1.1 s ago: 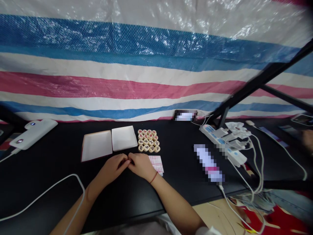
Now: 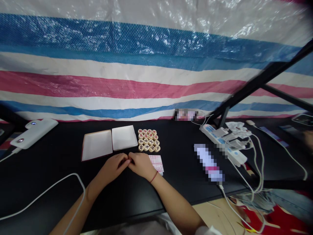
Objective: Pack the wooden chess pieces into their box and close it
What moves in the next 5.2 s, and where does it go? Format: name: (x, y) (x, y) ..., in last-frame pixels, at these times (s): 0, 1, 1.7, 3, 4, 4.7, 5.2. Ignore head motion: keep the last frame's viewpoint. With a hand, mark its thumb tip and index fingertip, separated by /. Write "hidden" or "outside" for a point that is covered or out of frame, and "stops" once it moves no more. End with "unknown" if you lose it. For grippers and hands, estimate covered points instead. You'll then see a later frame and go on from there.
white box tray: (124, 138) (124, 138) (124, 138) (124, 138) (124, 138) (124, 151) (124, 151)
folded red-and-white chessboard sheet: (156, 164) (156, 164) (156, 164) (156, 164) (151, 165) (152, 167) (151, 169)
left hand: (129, 160)/(127, 165) (129, 160)/(127, 164) (129, 160)/(127, 164) (129, 160)/(126, 165) (121, 153)/(124, 147) (117, 146)/(118, 144) (113, 148)/(115, 146)
right hand: (128, 161)/(130, 161) (128, 162)/(130, 162) (128, 161)/(130, 161) (128, 161)/(130, 161) (155, 167)/(151, 160) (156, 169)/(152, 164) (155, 168)/(153, 169)

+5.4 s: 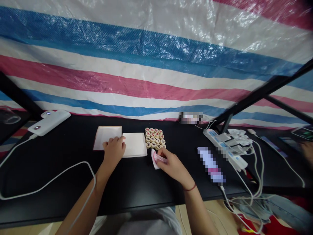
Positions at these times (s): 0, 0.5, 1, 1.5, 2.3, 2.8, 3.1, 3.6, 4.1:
folded red-and-white chessboard sheet: (156, 159) (132, 159) (132, 161) (133, 159) (132, 145) (135, 145) stops
round wooden chess piece stack: (147, 130) (147, 130) (147, 130) (147, 130) (147, 130) (147, 129) (147, 128) (147, 126) (143, 135)
left hand: (122, 142)/(124, 139) (121, 142)/(122, 135) (122, 143)/(122, 136) (122, 142)/(122, 135) (120, 142)/(122, 135) (125, 140)/(127, 135) (142, 153)/(142, 145) (144, 158)/(141, 148) (135, 144)/(136, 141)
right hand: (159, 161)/(158, 160) (137, 140)/(133, 139) (127, 153)/(130, 151) (128, 153)/(130, 153) (129, 147)/(132, 143) (136, 135)/(137, 132) (146, 129)/(146, 128) (146, 127)/(146, 125) (141, 135)/(140, 131)

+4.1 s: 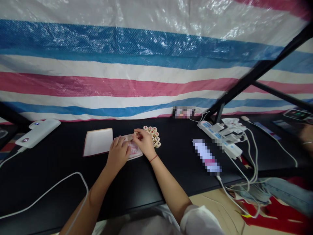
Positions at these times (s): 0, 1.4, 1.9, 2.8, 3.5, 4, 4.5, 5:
white box tray: (129, 147) (128, 147) (127, 146) (128, 153) (129, 154) stops
folded red-and-white chessboard sheet: (130, 148) (129, 149) (127, 147) (128, 156) (129, 155) (131, 155) stops
round wooden chess piece stack: (136, 135) (121, 139) hidden hidden hidden hidden hidden hidden
round wooden chess piece stack: (145, 129) (145, 129) (145, 129) (145, 129) (145, 129) (145, 128) (139, 127) (125, 145)
left hand: (129, 146)/(130, 142) (122, 141)/(122, 136) (122, 140)/(120, 132) (122, 148)/(121, 142) (122, 146)/(124, 141) (121, 146)/(124, 143) (122, 147)/(123, 141) (125, 149)/(126, 143)
right hand: (134, 136)/(133, 131) (135, 144)/(129, 142) (132, 148)/(126, 147) (122, 147)/(120, 146) (128, 152)/(127, 151) (144, 129)/(143, 128) (139, 129)/(137, 125) (130, 148)/(125, 146)

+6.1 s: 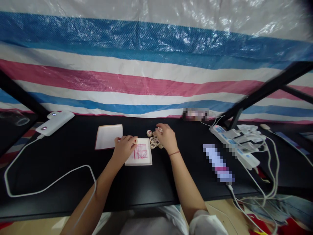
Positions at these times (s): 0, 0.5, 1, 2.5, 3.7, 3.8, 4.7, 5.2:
round wooden chess piece stack: (159, 129) (158, 127) (157, 125) (151, 133) (140, 142) stops
left hand: (134, 143)/(137, 139) (134, 143)/(137, 139) (136, 144)/(136, 135) (145, 147)/(143, 148) (139, 145)/(140, 138) (138, 145)/(140, 138) (137, 144)/(140, 138) (140, 144)/(142, 138)
right hand: (156, 130)/(154, 127) (156, 129)/(157, 127) (155, 127)/(155, 123) (150, 135)/(151, 132) (144, 144)/(142, 143) (144, 144)/(142, 143) (141, 145)/(140, 143) (161, 128)/(161, 125)

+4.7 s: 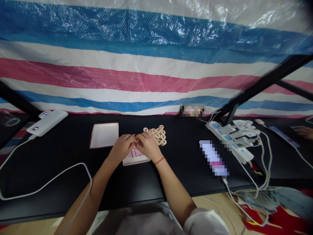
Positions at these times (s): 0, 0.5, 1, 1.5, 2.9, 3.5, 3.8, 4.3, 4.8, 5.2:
round wooden chess piece stack: (161, 127) (161, 127) (160, 127) (160, 125) (154, 134) (143, 139) (141, 139) (142, 140) (142, 138) (141, 137)
left hand: (133, 142)/(136, 136) (137, 142)/(138, 136) (136, 144)/(139, 138) (138, 144)/(139, 133) (141, 143)/(143, 141) (137, 143)/(139, 136) (137, 144)/(138, 137) (136, 143)/(138, 136) (136, 143)/(137, 135) (136, 141)/(137, 131)
right hand: (138, 143)/(136, 141) (158, 125)/(157, 122) (159, 127)/(159, 126) (159, 124)/(158, 124) (149, 135)/(149, 133) (143, 141)/(140, 138) (141, 141)/(139, 140) (142, 142)/(140, 140) (142, 140)/(142, 139) (151, 129)/(150, 124)

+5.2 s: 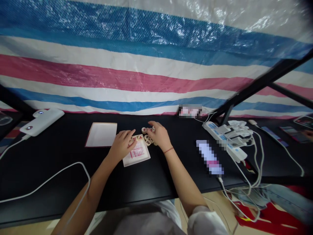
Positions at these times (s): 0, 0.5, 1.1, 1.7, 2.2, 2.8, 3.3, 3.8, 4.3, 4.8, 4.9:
round wooden chess piece: (144, 129) (145, 127) (136, 135) (143, 130) (143, 131) (141, 132) (135, 137) (131, 139) (130, 140) stops
round wooden chess piece: hidden hidden (126, 139) (123, 146) (124, 151) (124, 150) (123, 147) (123, 145) stops
left hand: (135, 141)/(136, 131) (128, 137)/(132, 131) (126, 141)/(127, 137) (123, 147)/(125, 147) (125, 151)/(126, 152) (126, 150)/(126, 151) (124, 147)/(125, 144) (123, 145)/(124, 142) (124, 145)/(125, 142) (120, 143)/(123, 139) (119, 143)/(122, 139)
right hand: (150, 129)/(149, 124) (144, 128)/(142, 126) (133, 137)/(134, 134) (141, 132)/(142, 128) (141, 132)/(141, 129) (139, 133)/(140, 130) (133, 140)/(134, 137) (129, 143)/(131, 138) (129, 145)/(130, 139) (130, 146)/(129, 142) (131, 145)/(129, 142)

